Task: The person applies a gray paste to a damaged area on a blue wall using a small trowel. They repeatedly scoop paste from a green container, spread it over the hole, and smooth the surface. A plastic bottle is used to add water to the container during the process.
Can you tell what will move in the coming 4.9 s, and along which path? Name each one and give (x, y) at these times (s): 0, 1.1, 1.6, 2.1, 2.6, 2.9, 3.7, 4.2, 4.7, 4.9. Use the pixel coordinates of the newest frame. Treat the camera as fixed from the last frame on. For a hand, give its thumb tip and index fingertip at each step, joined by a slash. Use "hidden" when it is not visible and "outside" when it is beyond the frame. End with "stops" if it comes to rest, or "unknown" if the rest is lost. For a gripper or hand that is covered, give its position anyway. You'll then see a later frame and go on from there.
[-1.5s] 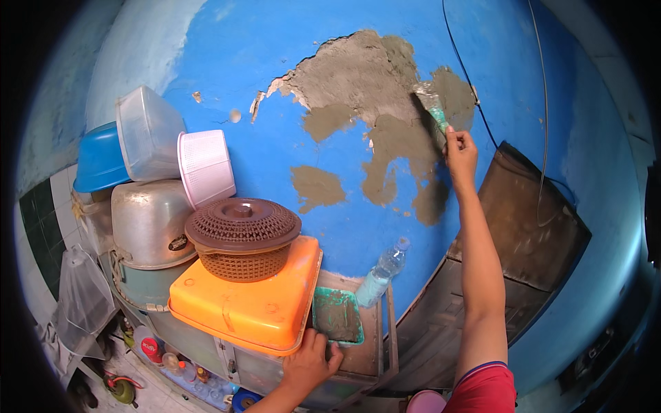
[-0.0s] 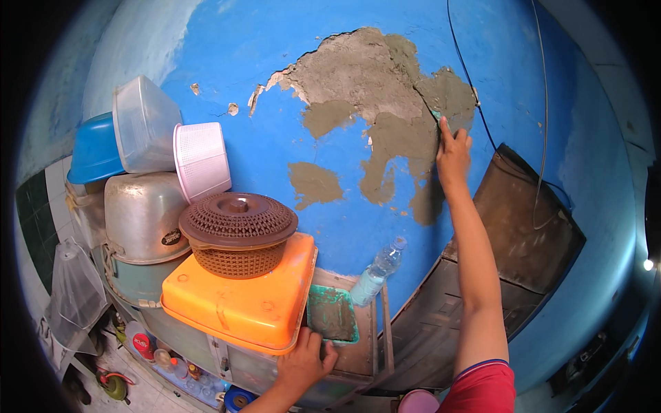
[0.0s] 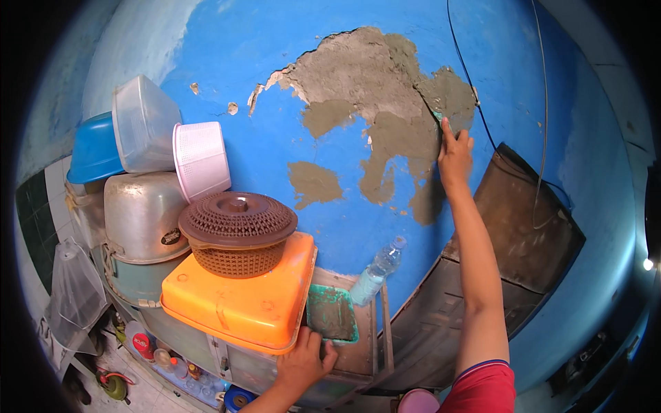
green-handled metal trowel: (438, 115) (420, 80) (432, 87) (444, 110) (436, 74) (454, 82) (438, 104) (447, 96) (444, 111) (442, 101)
right hand: (445, 138)/(442, 117) (431, 108)/(428, 89) (439, 112)/(437, 93) (453, 130)/(449, 114) (454, 91)/(445, 75) (470, 99)/(463, 85) (440, 131)/(443, 114) (446, 117)/(451, 102) (441, 128)/(447, 114) (438, 124)/(445, 110)

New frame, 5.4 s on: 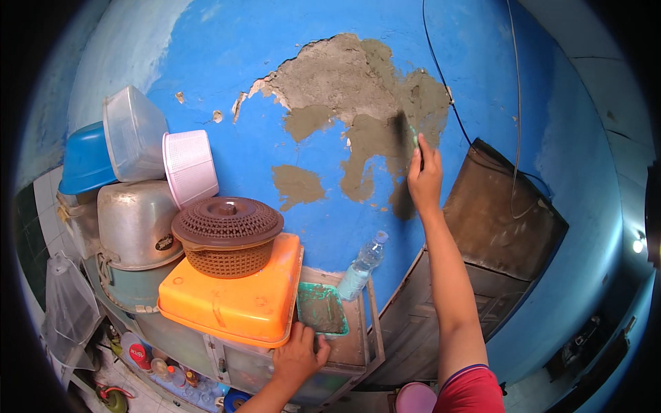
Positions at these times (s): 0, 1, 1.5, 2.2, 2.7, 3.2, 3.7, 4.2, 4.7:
green-handled metal trowel: (414, 137) (424, 115) (374, 259) (346, 320) (349, 312) (342, 320) (334, 309) (357, 299) (430, 153)
left hand: (321, 339)/(309, 340) (318, 338)/(307, 337) (318, 338)/(309, 336) (310, 335)/(301, 328) stops
right hand: (415, 152)/(420, 136) (430, 130)/(424, 135) (401, 264)/(396, 264) (360, 324)/(360, 317) (358, 317)/(357, 314) (349, 325)/(352, 324) (340, 315)/(342, 310) (369, 319)/(374, 305) (438, 177)/(432, 176)

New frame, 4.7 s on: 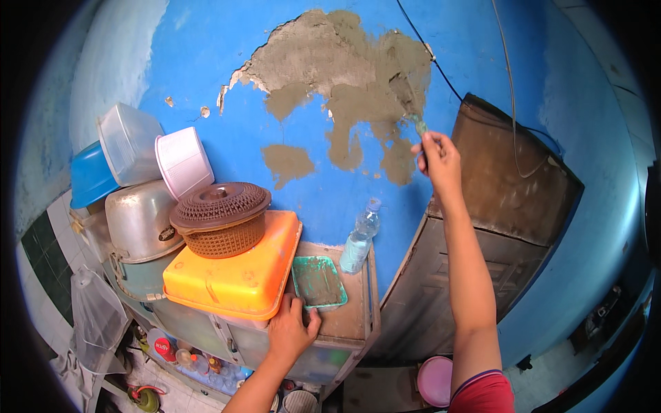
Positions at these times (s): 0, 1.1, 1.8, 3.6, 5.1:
green-handled metal trowel: (412, 113) (403, 85) (407, 98) (411, 77) (359, 269)
right hand: (423, 135)/(419, 137) (415, 97)/(407, 104) (417, 104)/(409, 113) (419, 84)/(409, 94) (362, 290)/(362, 283)

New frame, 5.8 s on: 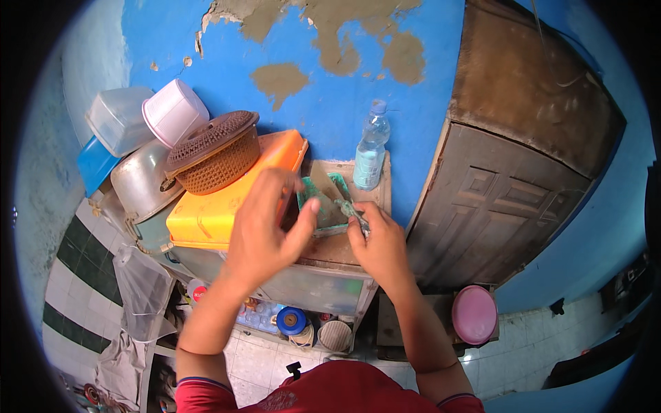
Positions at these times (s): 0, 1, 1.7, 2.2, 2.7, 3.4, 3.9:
green-handled metal trowel: (344, 206) (344, 221) (338, 233) stops
clear plastic water bottle: (371, 147) (370, 147) (366, 124) (269, 240) (288, 299) (294, 306) (278, 274)
small blue bottle cap: (378, 106) (373, 106) (368, 77) (265, 126) (294, 264) (305, 253) (363, 169)
left hand: (314, 205)/(296, 187) (383, 144)/(351, 122) (381, 113)/(352, 99) (307, 212)/(272, 170) (319, 303)/(281, 274) (326, 295)/(298, 269) (315, 252)/(286, 233)
right hand: (353, 219)/(358, 206) (332, 225)/(346, 217) (356, 207)/(360, 196) (381, 190)/(377, 157) (269, 267)/(300, 251) (314, 257)/(290, 236) (367, 166)/(357, 153)

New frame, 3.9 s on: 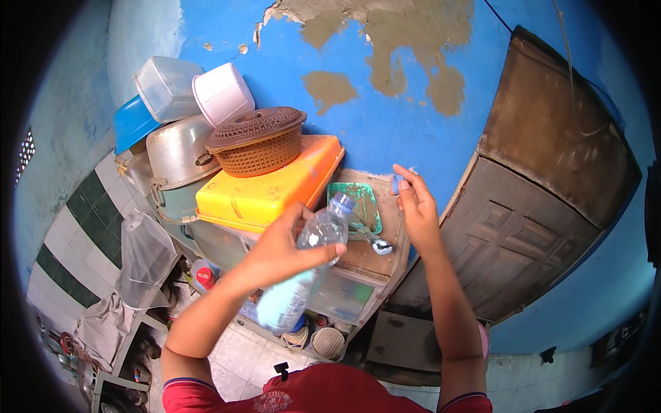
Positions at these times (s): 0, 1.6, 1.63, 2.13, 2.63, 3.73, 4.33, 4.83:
clear plastic water bottle: (305, 263) (307, 212) (308, 212) (325, 228) (326, 243) (375, 145) (402, 159) (402, 167)
small blue bottle cap: (396, 185) (397, 190) (399, 187) (374, 163) (364, 194) (387, 72) (417, 113) (418, 128)
left hand: (343, 249)/(317, 229) (353, 188)/(316, 166) (354, 189)/(317, 166) (362, 224)/(331, 194) (361, 250)/(336, 211) (365, 168)/(326, 135) (346, 256)/(337, 247) (343, 247)/(331, 230)
right hand: (400, 182)/(393, 169) (399, 187)/(394, 177) (401, 185)/(397, 174) (388, 174)/(372, 152) (363, 197)/(374, 184) (377, 72)/(412, 87) (405, 114)/(425, 120) (406, 122)/(427, 128)

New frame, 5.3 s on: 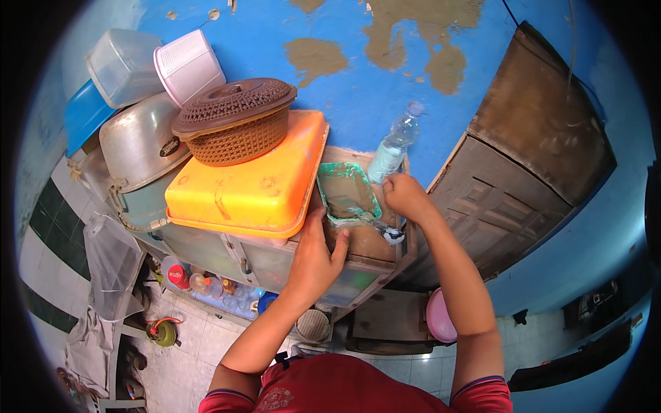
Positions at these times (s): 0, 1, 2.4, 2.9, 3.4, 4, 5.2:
green-handled metal trowel: (372, 221) (390, 229) (469, 358) (435, 359) (422, 356) (431, 349) (450, 343)
green rectangular paste container: (348, 192) (374, 199) (475, 322) (443, 326) (429, 325) (426, 325) (425, 330)
left hand: (346, 234)/(323, 210) (347, 237)/(333, 213) (445, 323)/(446, 321) (416, 322)/(421, 321) (401, 319)/(409, 324) (406, 324)/(411, 327) (407, 328)/(409, 331)
right hand: (384, 180)/(386, 190) (393, 197)/(396, 207) (483, 336)/(483, 339) (454, 342)/(456, 344) (447, 340)/(446, 343) (432, 368)/(441, 359) (456, 368)/(462, 349)

